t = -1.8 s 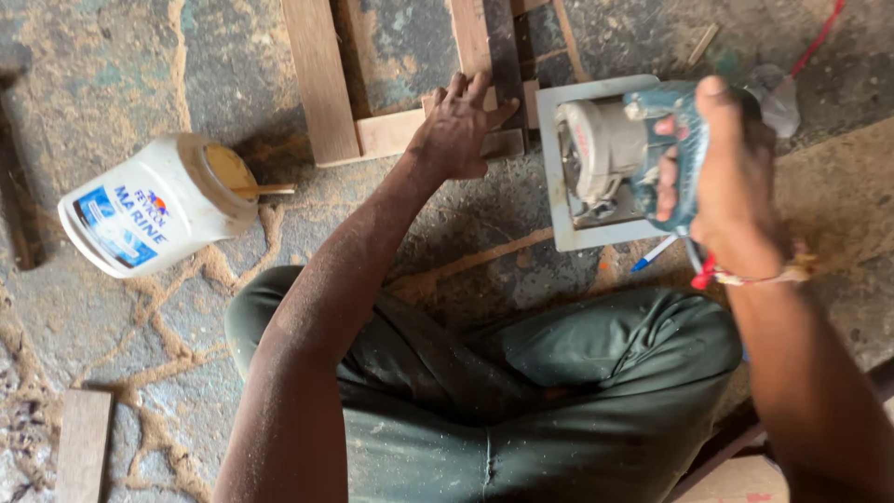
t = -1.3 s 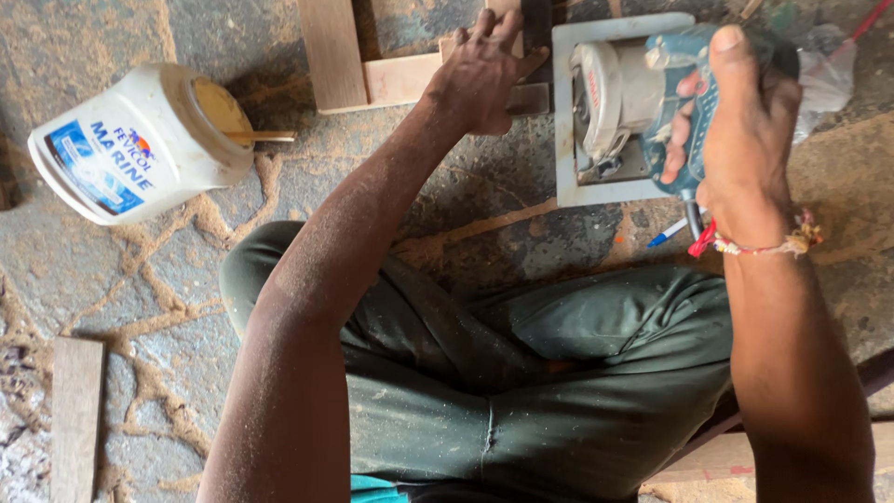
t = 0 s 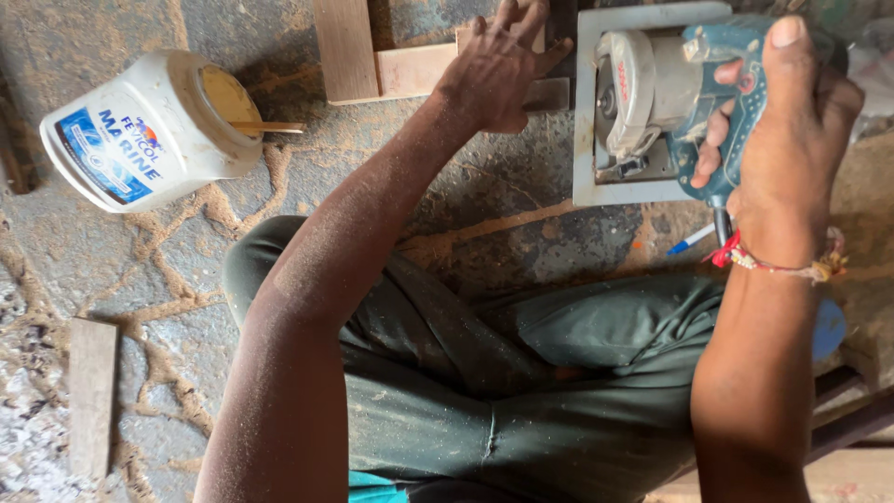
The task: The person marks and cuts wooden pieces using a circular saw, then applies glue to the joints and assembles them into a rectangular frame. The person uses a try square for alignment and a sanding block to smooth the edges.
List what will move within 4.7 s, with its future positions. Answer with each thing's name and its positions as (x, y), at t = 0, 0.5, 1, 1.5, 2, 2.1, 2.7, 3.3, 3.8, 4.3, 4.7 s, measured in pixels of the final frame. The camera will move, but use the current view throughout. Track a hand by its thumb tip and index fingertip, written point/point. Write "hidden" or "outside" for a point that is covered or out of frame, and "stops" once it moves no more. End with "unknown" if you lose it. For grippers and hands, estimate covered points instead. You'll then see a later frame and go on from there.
teal circular saw: (673, 98) (666, 89) (664, 86) (664, 84) (668, 84) (675, 94) (723, 107) (671, 89) (648, 64) (648, 43) (644, 8)
dark metal try square: (562, 56) (555, 62) (554, 65) (553, 67) (556, 71) (558, 70) (554, 61) (547, 65) (537, 61) (535, 49) (535, 32)
short rectangular plywood piece: (503, 46) (498, 44) (501, 43) (499, 42) (501, 47) (503, 46) (523, 46) (499, 44) (487, 49) stops
left hand: (517, 101)/(566, 38) (502, 104)/(562, 38) (507, 107)/(564, 37) (509, 104)/(564, 38) (513, 103)/(563, 39) (510, 102)/(563, 39) (499, 106)/(561, 38) (494, 104)/(554, 42) (497, 106)/(547, 44) stops
right hand: (788, 29)/(732, 89) (790, 28)/(743, 86) (795, 37)/(732, 87) (794, 31)/(732, 80) (794, 30)/(742, 80) (807, 38)/(749, 93) (846, 55)/(786, 110) (788, 23)/(733, 82) outside/(731, 36) outside/(724, 26) outside

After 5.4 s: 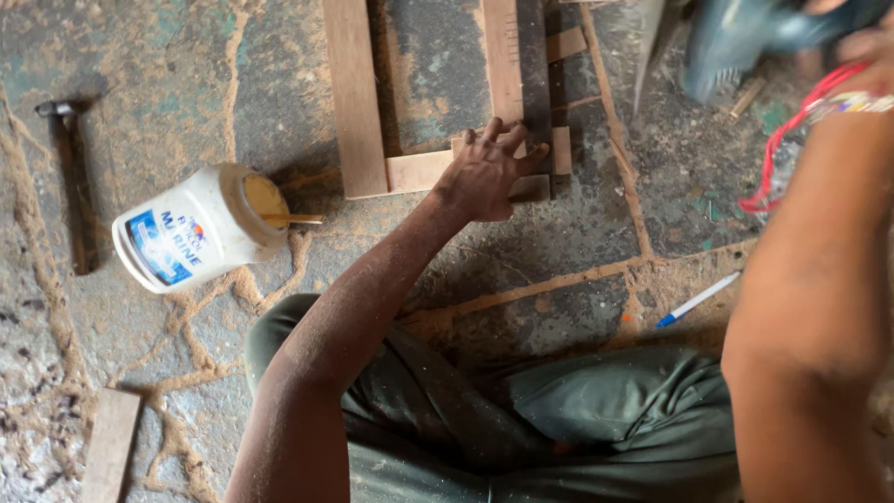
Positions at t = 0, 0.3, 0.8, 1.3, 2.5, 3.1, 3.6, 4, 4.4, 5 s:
teal circular saw: (733, 42) (806, 41) (771, 73) stops
dark metal try square: (535, 105) (537, 94) (539, 95) (560, 132) (670, 183) (668, 175) stops
short rectangular plywood piece: (511, 151) (517, 147) (517, 150) (509, 172) (485, 175) (487, 173) (496, 176) (489, 174) (493, 175) (459, 183)
left hand: (501, 199)/(542, 148) (499, 200)/(546, 144) (504, 198)/(547, 146) (522, 217)/(537, 153) (441, 195)/(466, 172) (438, 194)/(466, 171) (438, 193)/(465, 170) (437, 186)/(468, 168) (462, 189)/(464, 149) (487, 191)/(479, 160)
right hand: outside/(827, 6) outside/(866, 40) (811, 178)/(801, 178) (566, 201)/(562, 205) (661, 208)/(677, 208) (598, 184)/(613, 179) (529, 205)/(535, 185) (529, 201)/(533, 188) (537, 209)/(538, 196) (625, 243)/(635, 220)

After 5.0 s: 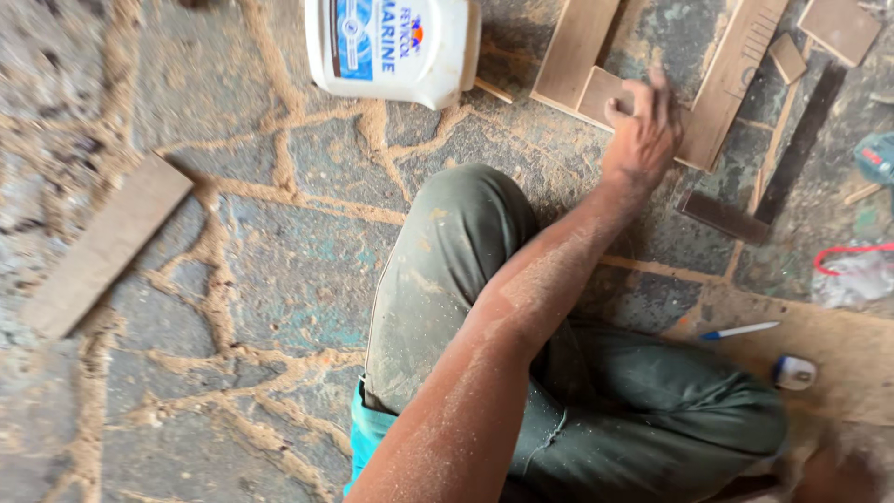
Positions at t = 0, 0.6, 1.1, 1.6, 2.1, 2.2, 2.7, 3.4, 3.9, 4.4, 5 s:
short rectangular plywood piece: (617, 101) (648, 92) (644, 93) (641, 95) (637, 96) (636, 97) (639, 85) (630, 80) (628, 79) (628, 93) (598, 242)
hammer with long purple handle: outside outside outside outside outside (759, 189) (639, 137) (660, 136) (670, 130) (770, 300) (681, 415)
left hand: (641, 124)/(657, 88) (660, 123)/(684, 104) unknown
right hand: (736, 240)/(761, 224) (717, 263)/(738, 257) outside outside (839, 349)/(878, 321) (794, 294)/(835, 250) (721, 218)/(735, 157) (719, 224)/(737, 157) (715, 225)/(731, 160) (726, 362)/(756, 320) (653, 467)/(672, 424)

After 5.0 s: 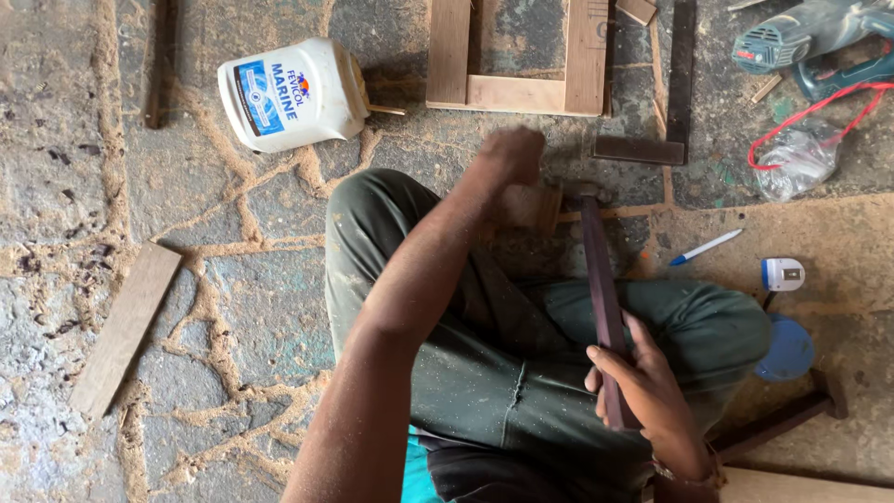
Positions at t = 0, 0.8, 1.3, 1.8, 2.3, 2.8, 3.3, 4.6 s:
hammer with long purple handle: (603, 300) (620, 321) stops
white Fevicol glue jar: (292, 95) (300, 53) (309, 60) (306, 75) (295, 59) (291, 71) (298, 78) (312, 63)
thin wooden glue stick: (387, 109) (383, 92) (356, 145) (338, 131) (381, 114) (431, 91) (534, 89) (583, 113)
left hand: (540, 170)/(539, 151) (348, 124)/(319, 10) (352, 104)/(320, 19) (352, 123)/(319, 31) (355, 128)/(319, 24) (359, 129)/(321, 24) (361, 136)/(332, 30) (364, 128)/(346, 17)
right hand: (591, 346)/(604, 316) (402, 79)/(391, 44) (411, 110)/(399, 81) (385, 84)/(381, 63) (392, 68)/(376, 68) (465, 76)/(460, 79) (562, 92)/(560, 94) (578, 159)/(587, 128)

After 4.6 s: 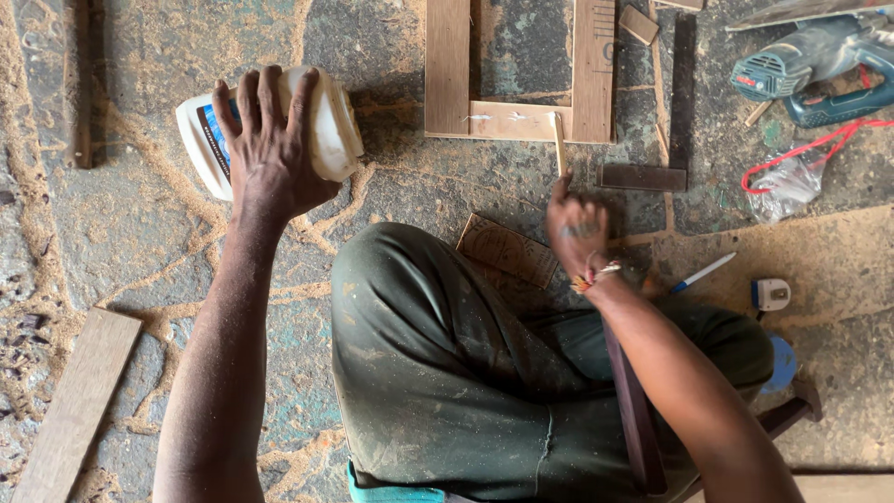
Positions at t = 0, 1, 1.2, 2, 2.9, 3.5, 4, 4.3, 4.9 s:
thin wooden glue stick: (560, 147) (568, 153) (567, 147) (566, 150) (498, 149) (485, 149) (491, 143) (494, 152) (500, 142)
right hand: (562, 202)/(571, 171) (567, 204)/(575, 180) (566, 195)/(571, 169) (570, 198)/(577, 171) (509, 194)/(509, 175) (506, 196)/(503, 169) (502, 194)/(504, 170) (503, 197)/(501, 179) (506, 188)/(511, 167)

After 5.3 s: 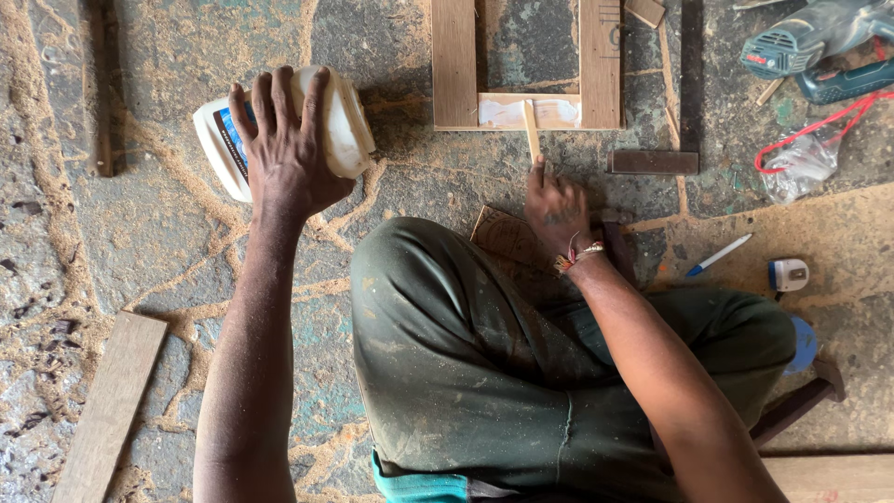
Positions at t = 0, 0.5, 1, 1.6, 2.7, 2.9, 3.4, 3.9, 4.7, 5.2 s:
short rectangular plywood piece: (508, 238) (508, 238) (508, 238) (508, 238) (558, 155) (547, 130) (621, 118) (596, 96) (605, 105) (743, 220)
white Fevicol glue jar: (285, 133) (281, 132) (282, 129) (283, 136) (135, 289) (129, 284) stops
thin wooden glue stick: (532, 133) (570, 141) (500, 150) (403, 137) (249, 224) stops
left hand: (345, 180)/(317, 70) (347, 181)/(313, 70) (351, 179)/(314, 69) (349, 179)/(306, 74) (249, 310)/(128, 218) (316, 225)/(253, 164) (523, 115)/(559, 53) (475, 68)/(474, 45) (474, 41)/(475, 38) (642, 238)/(632, 201)
right hand: (537, 183)/(544, 156) (567, 186)/(571, 163) (517, 193)/(515, 179) (450, 168)/(436, 153) (544, 168)/(542, 116) (534, 147)/(530, 93) (595, 90)/(585, 90) (588, 89)/(588, 83) (604, 110)/(603, 99) (655, 230)/(656, 222)

